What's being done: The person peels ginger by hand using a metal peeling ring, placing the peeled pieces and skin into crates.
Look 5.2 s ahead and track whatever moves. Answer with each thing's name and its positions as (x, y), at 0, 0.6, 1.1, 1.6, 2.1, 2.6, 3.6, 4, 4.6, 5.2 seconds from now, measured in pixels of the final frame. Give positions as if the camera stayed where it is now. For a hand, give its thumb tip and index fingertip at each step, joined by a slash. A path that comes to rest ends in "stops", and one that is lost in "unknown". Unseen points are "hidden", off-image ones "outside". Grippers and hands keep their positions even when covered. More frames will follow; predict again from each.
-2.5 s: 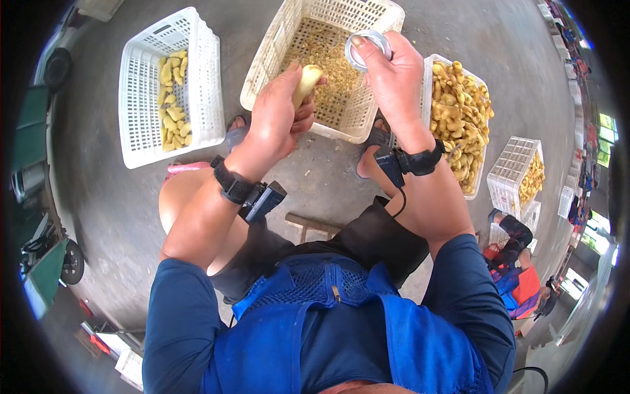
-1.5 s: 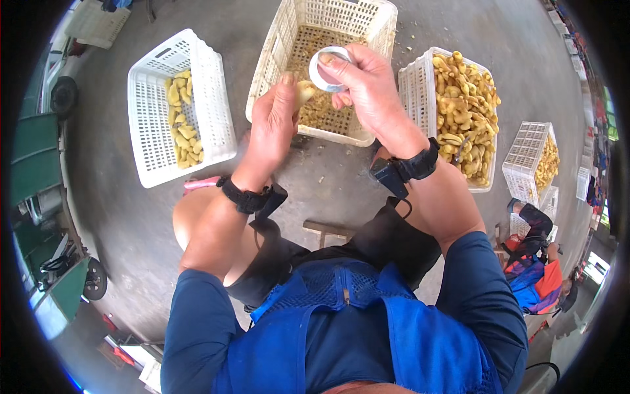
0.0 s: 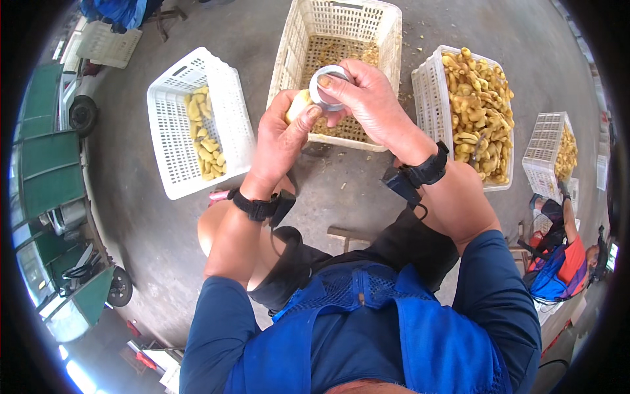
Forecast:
metal peeling ring: (332, 88) (333, 90) (332, 90) (335, 89) (332, 90) (353, 70) (329, 94) (323, 100) (341, 87) (332, 99)
left hand: (317, 107)/(313, 105) (320, 107)/(322, 103) (321, 109)/(322, 103) (329, 112)/(328, 110) (324, 113)/(315, 113) (313, 117)/(315, 108) (316, 109)/(320, 127) (316, 111)/(316, 130) (307, 117)/(316, 112) (313, 123)/(325, 124)
right hand: (323, 79)/(324, 88) (321, 86)/(324, 90) (320, 91)/(319, 93) (321, 91)/(324, 94) (323, 96)/(324, 91) (340, 69)/(336, 68) (323, 99)/(329, 89) (324, 104)/(326, 96) (326, 87)/(326, 89) (321, 104)/(322, 105)

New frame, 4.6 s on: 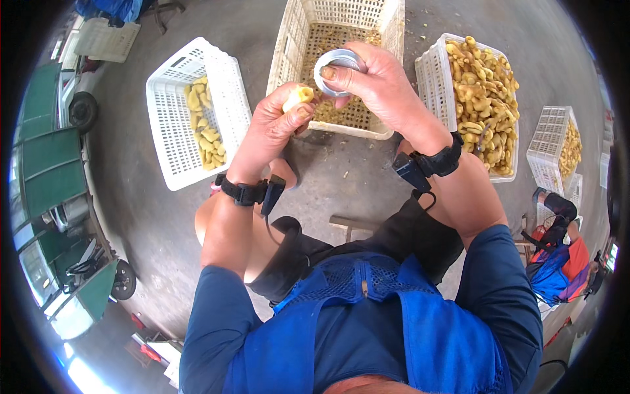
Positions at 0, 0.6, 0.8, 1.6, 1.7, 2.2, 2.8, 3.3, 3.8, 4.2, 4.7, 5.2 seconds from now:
metal peeling ring: (340, 73) (331, 85) (330, 89) (327, 79) (329, 77) (341, 61) (335, 70) (329, 80) (343, 69) (337, 73) (333, 77) (339, 72)
long pale ginger piece: (297, 98) (300, 104) (301, 109) (296, 99) (299, 97) (293, 97) (300, 92) (303, 101) (295, 92) (303, 99) (300, 108) (310, 89)
left hand: (305, 104)/(315, 99) (311, 110)/(324, 111) (317, 117)/(332, 116) (319, 104)/(318, 100) (321, 102)/(316, 99) (314, 105)/(307, 86) (318, 100)/(313, 89) (325, 107)/(326, 91) (302, 94)/(317, 102) (288, 85)/(315, 107) (288, 83)/(322, 107) (314, 95)/(320, 100)
right hand: (325, 73)/(324, 75) (319, 90)/(320, 92) (315, 96)/(321, 97) (316, 86)/(320, 83) (317, 83)/(322, 82) (328, 61)/(332, 63) (327, 66)/(323, 69) (318, 80)/(316, 81) (331, 67)/(326, 66) (323, 76)/(325, 76) (319, 82)/(320, 80) (325, 75)/(328, 76)

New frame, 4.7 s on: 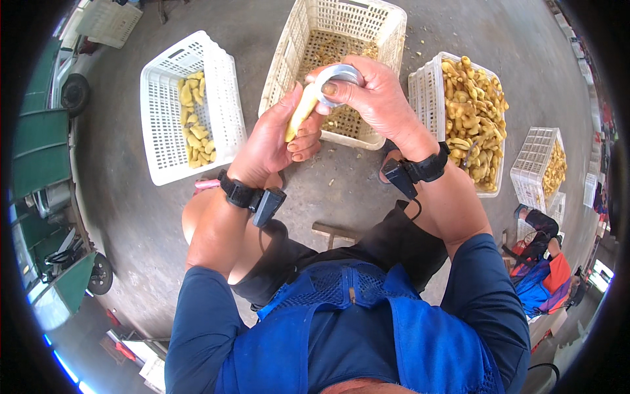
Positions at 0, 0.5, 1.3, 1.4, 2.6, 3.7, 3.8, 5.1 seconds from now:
long pale ginger piece: (302, 111) (313, 93) (305, 103) (305, 102) (296, 104) (308, 105) (308, 102) (300, 99)
left hand: (293, 85)/(323, 112) (317, 100)/(321, 105) (294, 93)/(319, 116) (293, 92)/(319, 116) (283, 86)/(291, 125) (292, 79)/(323, 115) (291, 78)/(322, 112) (280, 74)/(298, 122)
right hand: (325, 87)/(325, 86) (330, 81)/(332, 82) (329, 82)/(325, 82) (331, 80)/(326, 81) (337, 74)/(325, 72) (333, 79)/(328, 78) (335, 78)/(329, 77) (345, 73)/(332, 70)

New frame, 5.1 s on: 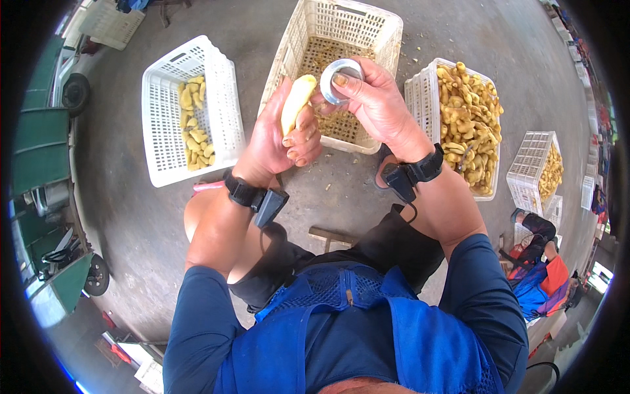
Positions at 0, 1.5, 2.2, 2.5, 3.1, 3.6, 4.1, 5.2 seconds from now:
metal peeling ring: (342, 81) (358, 80) (357, 81) (353, 78) (344, 77) (354, 79) (357, 65) (320, 165)
long pale ginger piece: (296, 102) (310, 73) (301, 69) (297, 66) (295, 63) (288, 81) (297, 110) (280, 202)
left hand: (278, 79)/(294, 124) (294, 62)/(300, 61) (291, 59)/(279, 65) (279, 61)/(274, 63) (289, 65)/(280, 47) (278, 65)/(297, 56) (289, 108)/(311, 92) (268, 197)/(290, 193)
right hand: (340, 77)/(328, 75) (357, 71)/(347, 73) (349, 73)/(346, 77) (349, 69)/(344, 75) (340, 70)/(336, 75) (348, 75)/(350, 83) (352, 62)/(350, 62) (320, 161)/(318, 154)

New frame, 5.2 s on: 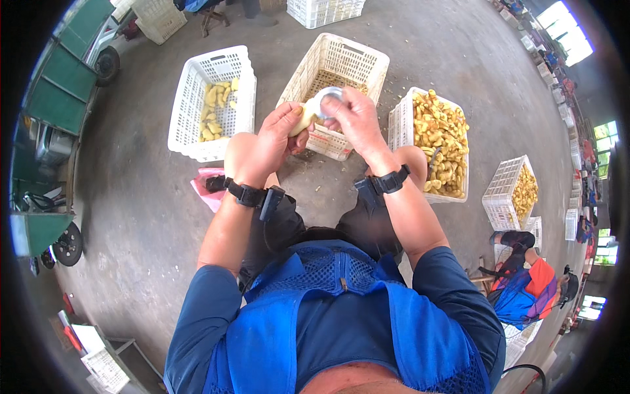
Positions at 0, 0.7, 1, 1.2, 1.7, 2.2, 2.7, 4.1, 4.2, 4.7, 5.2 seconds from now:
metal peeling ring: (330, 102) (347, 105) (346, 106) (351, 111) (344, 107) (371, 80) (357, 65) (348, 68) (345, 69) (329, 74) (342, 66)
long pale ginger piece: (302, 117) (303, 125) (311, 129) (309, 127) (320, 121) (339, 76) (338, 66) (321, 69) (321, 70) (326, 69) (320, 75)
left hand: (298, 108)/(309, 114) (294, 115)/(307, 125) (300, 118)/(314, 132) (301, 117)/(316, 129) (311, 104)/(319, 123) (334, 73)/(332, 91) (339, 64)/(341, 80) (315, 59)/(325, 72) (316, 60)/(326, 73) (318, 66)/(327, 76) (314, 65)/(324, 78)
right hand: (331, 96)/(329, 98) (347, 98)/(343, 100) (344, 101)/(341, 105) (351, 103)/(345, 107) (342, 102)/(339, 109) (367, 74)/(362, 76) (358, 59)/(353, 64) (347, 63)/(346, 71) (344, 63)/(343, 71) (326, 73)/(327, 76) (335, 66)/(345, 75)

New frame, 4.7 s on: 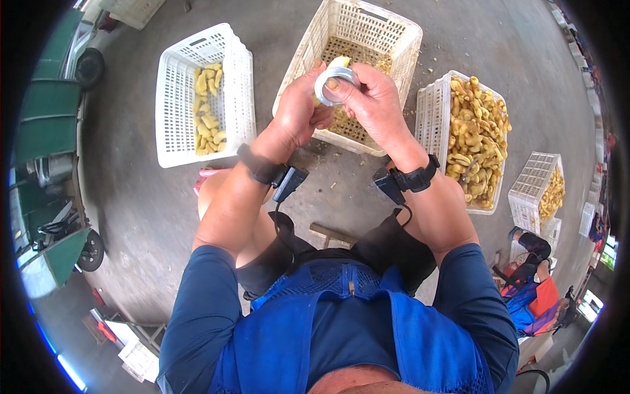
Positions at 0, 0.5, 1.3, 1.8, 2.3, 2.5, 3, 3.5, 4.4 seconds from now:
metal peeling ring: (337, 86) (357, 66) (382, 57) (356, 69) (360, 62) (399, 56) (514, 103) (478, 135) (462, 112)
long pale ginger piece: (333, 71) (323, 81) (318, 80) (187, 73) hidden hidden hidden hidden hidden
left hand: (320, 65)/(334, 83) (313, 66)/(330, 87) (304, 64)/(325, 88) (187, 74)/(206, 66) (288, 67)/(297, 73) (330, 86)/(331, 90) (366, 116)/(360, 111) (366, 123)/(363, 116) (367, 126)/(363, 120)
right hand: (331, 85)/(333, 87) (346, 68)/(362, 79) (374, 56)/(380, 65) (350, 66)/(366, 80) (355, 60)/(367, 71) (401, 50)/(402, 67) (514, 98)/(507, 97) (477, 128)/(478, 135) (460, 110)/(463, 110)

